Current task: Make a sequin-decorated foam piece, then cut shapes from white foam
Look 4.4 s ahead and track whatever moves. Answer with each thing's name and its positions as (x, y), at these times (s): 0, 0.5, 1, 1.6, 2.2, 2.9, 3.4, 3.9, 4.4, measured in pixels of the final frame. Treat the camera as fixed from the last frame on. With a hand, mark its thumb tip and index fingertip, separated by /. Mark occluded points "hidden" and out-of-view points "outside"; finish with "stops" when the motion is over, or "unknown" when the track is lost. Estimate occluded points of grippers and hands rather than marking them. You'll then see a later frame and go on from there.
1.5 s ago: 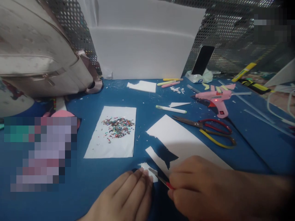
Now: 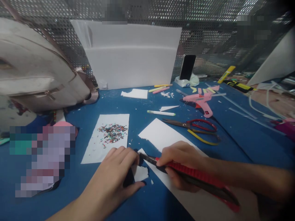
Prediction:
red utility knife: (194, 177) (189, 171) (180, 174) (184, 168) (171, 163) (170, 171) stops
small white foam triangle: (141, 174) (137, 175) (150, 172) (156, 167) (141, 155) (138, 155) (139, 152) (139, 154) (139, 155)
left hand: (140, 177)/(137, 169) (134, 172)/(135, 171) (153, 174)/(149, 177) (159, 163)/(156, 168) (140, 156)/(144, 157) (143, 158)/(138, 156) (142, 155)/(136, 153) (141, 157)/(135, 155) (143, 159)/(138, 155)
right hand: (170, 169)/(162, 168) (166, 169)/(159, 163) (159, 181)/(153, 164) (161, 168)/(161, 151) (164, 150)/(155, 153) (141, 164)/(142, 158) (142, 161)/(144, 151) (142, 162)/(144, 150) (140, 159)/(142, 155)

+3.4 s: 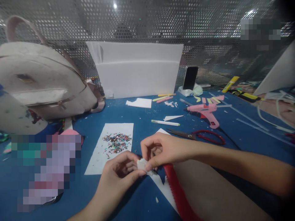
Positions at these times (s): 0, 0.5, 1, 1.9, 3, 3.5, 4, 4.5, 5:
small white foam triangle: (143, 165) (144, 167) (144, 169) (143, 168) (134, 161) (137, 163) (141, 161) (143, 159) (142, 166)
small white foam offcut: hidden hidden hidden (145, 151) (148, 142) hidden hidden hidden hidden
left hand: (146, 169)/(140, 166) (145, 171)/(139, 168) (148, 173)/(142, 168) (145, 170)/(139, 166) (141, 161)/(132, 161) (144, 164)/(135, 164) (145, 163)/(138, 153) (145, 166)/(140, 151) (139, 170)/(146, 156)
right hand: (146, 175)/(148, 164) (146, 177)/(148, 163) (145, 173)/(147, 169) (148, 155)/(147, 156) (148, 152)/(145, 151) (163, 104)/(162, 107) (163, 111)/(156, 109) (153, 167)/(148, 160) (156, 191)/(156, 179)

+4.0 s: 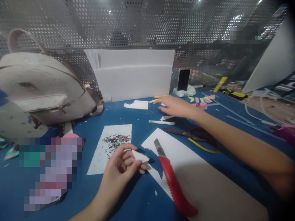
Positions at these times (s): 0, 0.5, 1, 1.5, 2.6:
small white foam triangle: (140, 157) (141, 156) (141, 161) (132, 191) hidden
left hand: (143, 159)/(137, 151) (144, 161)/(139, 149) (139, 166)/(144, 153) (123, 193)/(135, 175) (137, 203)/(150, 205)
right hand: (158, 112)/(153, 110) (151, 162)/(147, 156) (155, 183)/(155, 173) (157, 199)/(157, 193) (171, 157)/(164, 161)

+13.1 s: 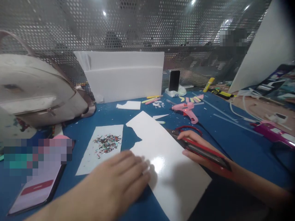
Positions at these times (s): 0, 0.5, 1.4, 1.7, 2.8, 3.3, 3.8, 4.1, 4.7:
red utility knife: (204, 150) (201, 145) (158, 157) (158, 158) (158, 159) (157, 166) (159, 165) stops
large white foam sheet: (166, 163) (161, 157) (156, 149) stops
left hand: (141, 183)/(154, 173) (147, 206)/(159, 187) (141, 188)/(147, 170) (143, 191)/(140, 163) (142, 189)/(145, 162) (140, 187)/(140, 164) (137, 182)/(140, 163) stops
right hand: (184, 152)/(180, 140) (180, 140)/(175, 133) (140, 154)/(135, 153) (138, 155)/(136, 156) (133, 156)/(139, 157) (133, 157)/(137, 163) (137, 158)/(135, 161) (134, 156)/(134, 160) (134, 158)/(139, 161)

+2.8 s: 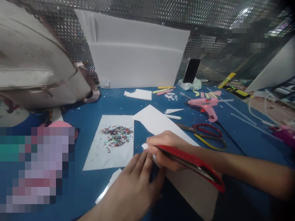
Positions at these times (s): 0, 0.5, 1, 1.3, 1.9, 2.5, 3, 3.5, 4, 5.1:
red utility knife: (189, 163) (189, 171) (193, 171) (190, 171) (190, 168) (192, 173) (197, 178) (202, 183) (206, 188) (212, 192)
left hand: (162, 191)/(164, 162) (160, 189)/(159, 163) (158, 185)/(160, 163) (159, 186)/(160, 164) (158, 186)/(158, 164) (158, 182)/(157, 163) (157, 181)/(158, 162) (157, 182)/(157, 164) (157, 181)/(157, 164) (142, 157)/(150, 154)
right hand: (155, 155)/(162, 157) (155, 156)/(160, 163) (160, 158)/(157, 161) (157, 156)/(156, 161) (156, 158)/(162, 162) (160, 161)/(166, 166) (161, 163)/(168, 169) (163, 167)/(170, 172) (165, 170)/(172, 175) (172, 173)/(177, 180)

